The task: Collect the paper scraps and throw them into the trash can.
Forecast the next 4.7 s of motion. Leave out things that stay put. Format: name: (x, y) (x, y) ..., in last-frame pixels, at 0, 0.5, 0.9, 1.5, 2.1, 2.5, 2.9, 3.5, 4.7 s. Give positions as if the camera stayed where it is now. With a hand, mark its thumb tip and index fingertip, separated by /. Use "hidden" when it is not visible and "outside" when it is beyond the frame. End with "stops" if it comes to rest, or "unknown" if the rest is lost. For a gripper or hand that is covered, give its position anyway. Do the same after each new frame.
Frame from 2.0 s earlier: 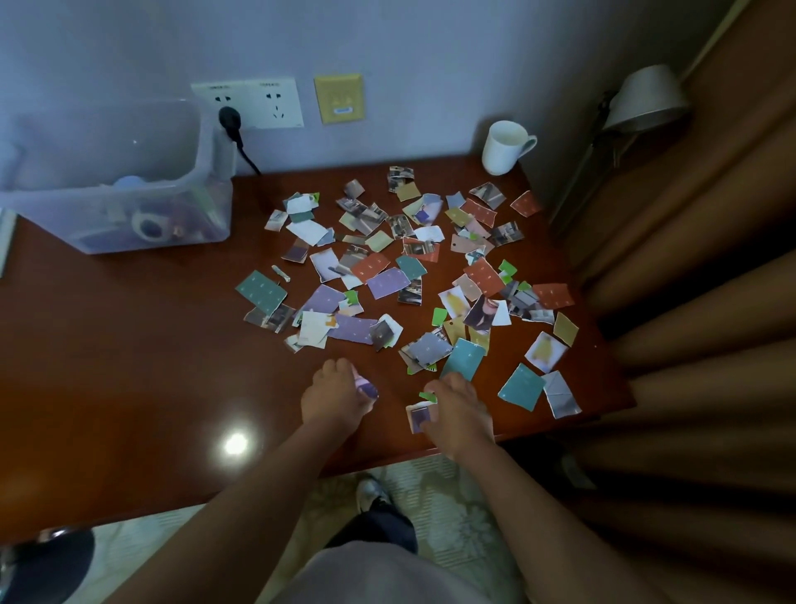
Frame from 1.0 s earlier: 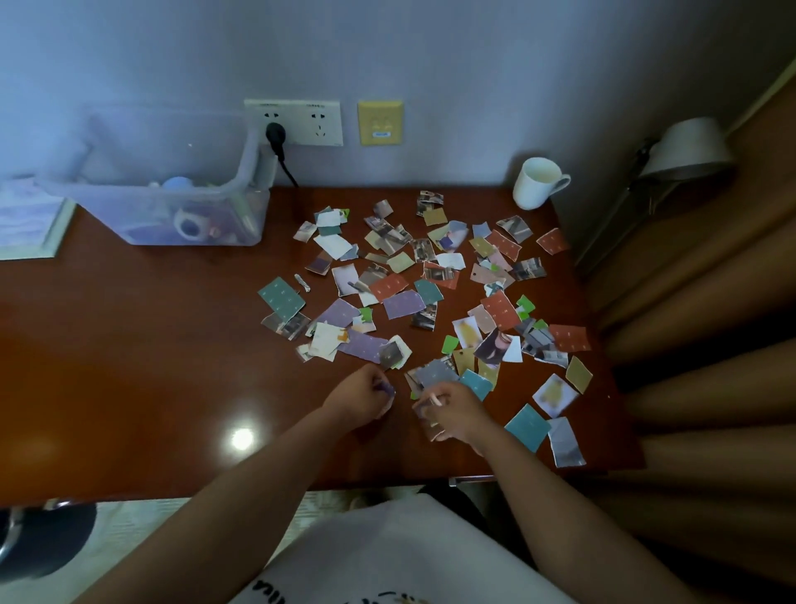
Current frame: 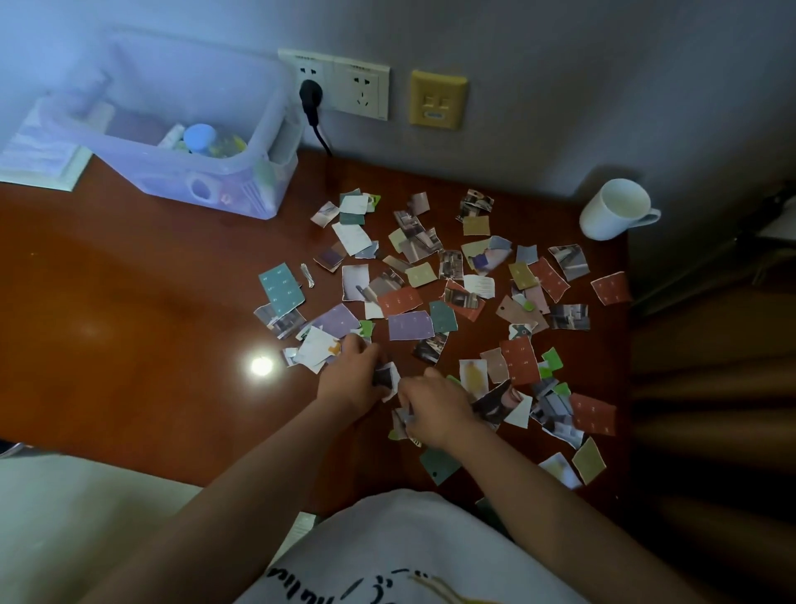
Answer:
bunch of purple, white and green paper scraps: (383, 376) (376, 365) (383, 393) (399, 416) (407, 414) (411, 398) (424, 395) (445, 383) (460, 404)
bunch of grey and brown paper scraps: (405, 416) (433, 397) (466, 430) (438, 423) (445, 427) (487, 444) (491, 411) (465, 406) (518, 444)
left hand: (386, 390)/(380, 359) (368, 356)/(374, 355) (384, 369)/(391, 384) (414, 430)/(402, 406) (415, 417)/(407, 412) (413, 401)/(431, 388) (443, 389)/(434, 389) (445, 392)/(449, 372) (474, 424)/(468, 408)
right hand: (413, 414)/(405, 398) (440, 388)/(427, 372) (463, 404)/(450, 412) (430, 434)/(429, 405) (437, 422)/(444, 425) (485, 418)/(485, 409) (480, 406)/(481, 400) (460, 408)/(471, 393) (514, 416)/(514, 412)

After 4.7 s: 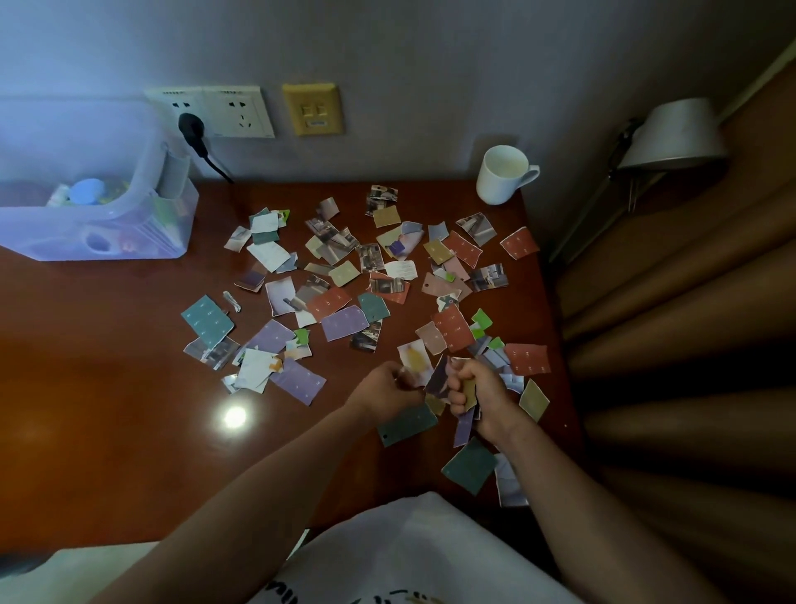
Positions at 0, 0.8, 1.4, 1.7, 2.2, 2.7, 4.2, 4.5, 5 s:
bunch of purple, white and green paper scraps: (405, 381) (417, 408) (381, 381) (302, 412) (0, 597) outside outside outside hidden
bunch of grey and brown paper scraps: (464, 401) (446, 383) (440, 367) (370, 377) (68, 529) outside outside outside hidden
left hand: (421, 395)/(414, 383) (416, 415)/(416, 380) (387, 382)/(383, 383) (302, 400)/(305, 404) outside/(6, 584) outside outside outside outside
right hand: (455, 377)/(453, 372) (445, 383)/(461, 357) (447, 354)/(435, 353) (373, 363)/(367, 369) (73, 512)/(59, 519) outside outside outside outside

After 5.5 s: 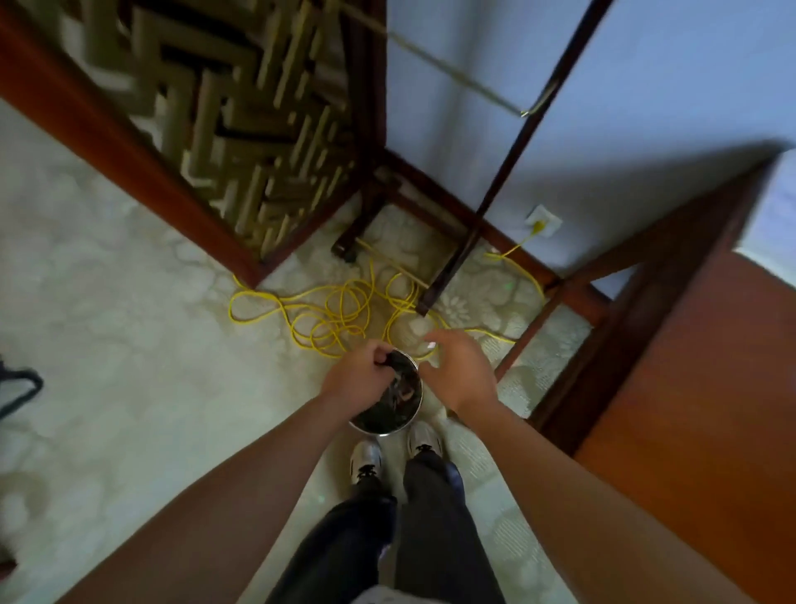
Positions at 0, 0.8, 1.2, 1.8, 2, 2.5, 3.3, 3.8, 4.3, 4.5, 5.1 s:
left hand: (389, 370)/(393, 350) (737, 447)/(757, 417) outside outside outside outside outside outside outside outside outside
right hand: (422, 363)/(423, 335) outside outside outside outside outside outside outside outside outside outside

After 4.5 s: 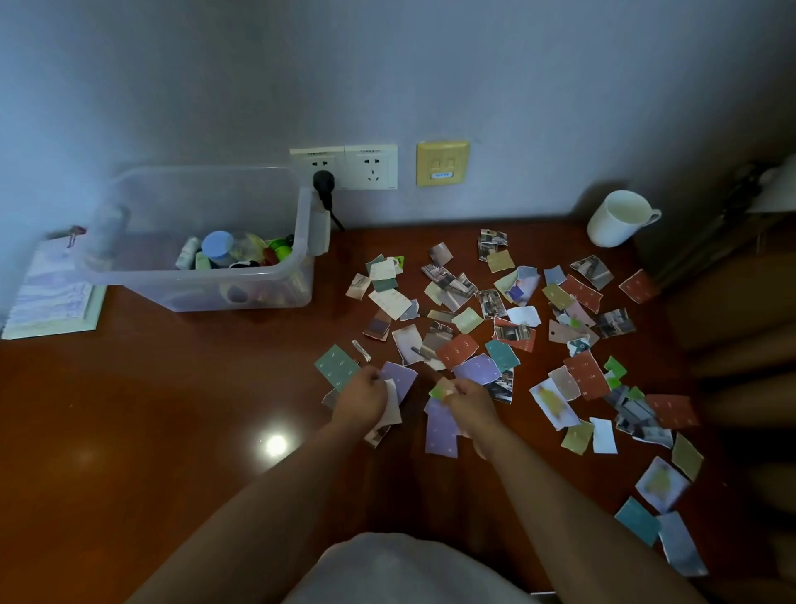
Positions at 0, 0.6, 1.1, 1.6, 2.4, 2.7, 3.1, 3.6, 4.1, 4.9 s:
bunch of teal, lilac and white paper scraps: (389, 399) (346, 378) (345, 377) (345, 378) (307, 400) (260, 438) (113, 581) outside outside outside
thin white paper strip: (361, 350) (361, 350) (361, 350) (356, 350) (337, 397) (291, 427) (145, 551) outside outside outside
left hand: (374, 377)/(380, 375) (337, 367)/(340, 396) (344, 366)/(329, 343) (346, 383)/(322, 354) (297, 393)/(289, 385) (247, 433)/(233, 424) (81, 587)/(61, 595) outside outside outside
right hand: (442, 394)/(438, 388) (397, 390)/(404, 398) (371, 359)/(371, 350) (362, 348)/(367, 344) (334, 404)/(335, 405) (296, 427)/(298, 428) (151, 548)/(158, 542) outside outside outside

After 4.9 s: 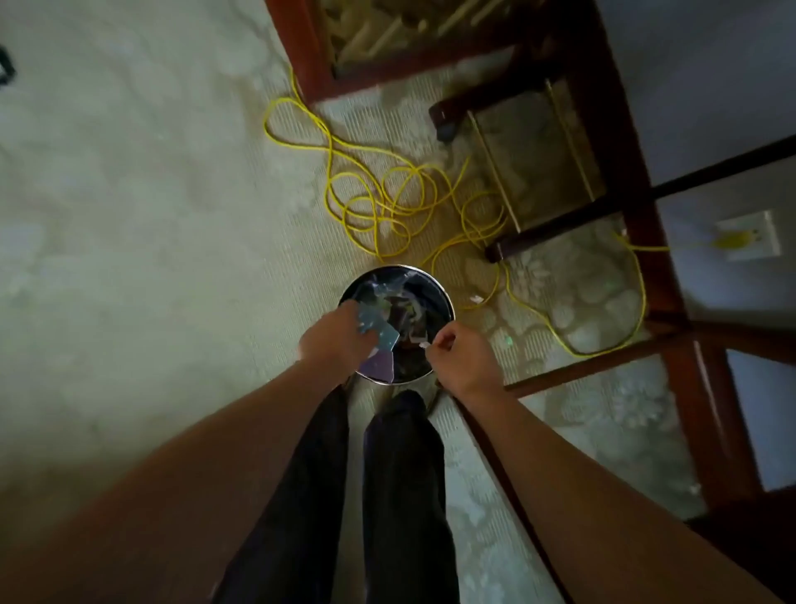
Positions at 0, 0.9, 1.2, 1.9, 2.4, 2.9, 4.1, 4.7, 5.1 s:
left hand: (373, 327)/(358, 313) (389, 320)/(377, 305) (390, 327)/(384, 309) (547, 474)/(558, 405) unknown
right hand: (427, 345)/(435, 348) (410, 320)/(421, 306) (413, 333)/(424, 313) (658, 581)/(701, 504) unknown

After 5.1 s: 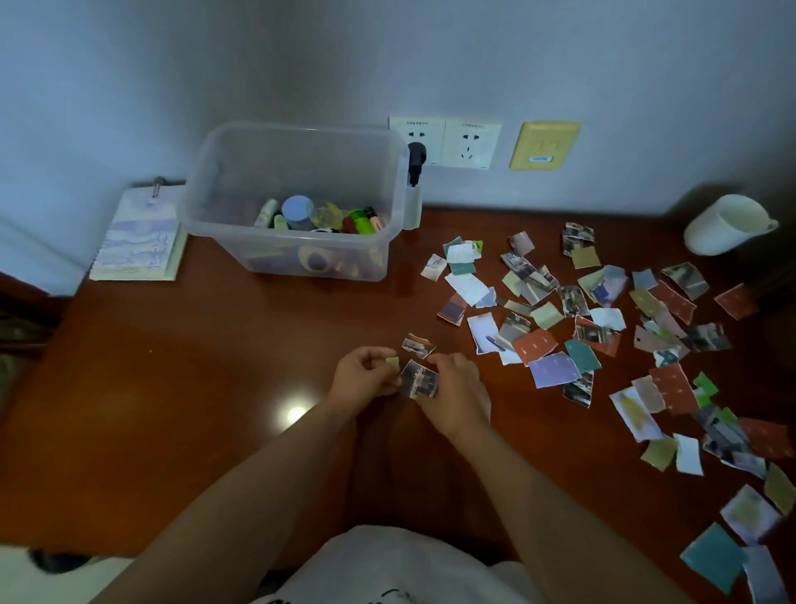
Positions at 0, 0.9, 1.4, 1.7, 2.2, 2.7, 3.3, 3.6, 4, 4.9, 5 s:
square dark photo scrap: (418, 381) (421, 386) (477, 370) (541, 387) (575, 348) (550, 316) (554, 317) (560, 314) (555, 328) (544, 358) (553, 359)
small brown photo scrap: (418, 345) (420, 351) (431, 332) (454, 358) (500, 331) (518, 309) (516, 321) (503, 318) (505, 327) (511, 346) (510, 351)
left hand: (395, 367)/(395, 361) (415, 349)/(407, 340) (425, 334)/(428, 328) (452, 341)/(462, 338) (516, 329)/(511, 340) (528, 323)/(521, 295) (524, 325)/(509, 313) (506, 309)/(503, 314) (503, 322)/(506, 326) (520, 355)/(514, 337) (523, 353)/(512, 343)
right hand: (417, 391)/(430, 354) (427, 395)/(435, 367) (480, 371)/(485, 357) (543, 364)/(528, 368) (580, 350)/(562, 331) (548, 322)/(537, 297) (547, 318)/(547, 310) (548, 303)/(558, 308) (553, 321)/(552, 313) (546, 371)/(537, 352) (544, 367)/(545, 356)

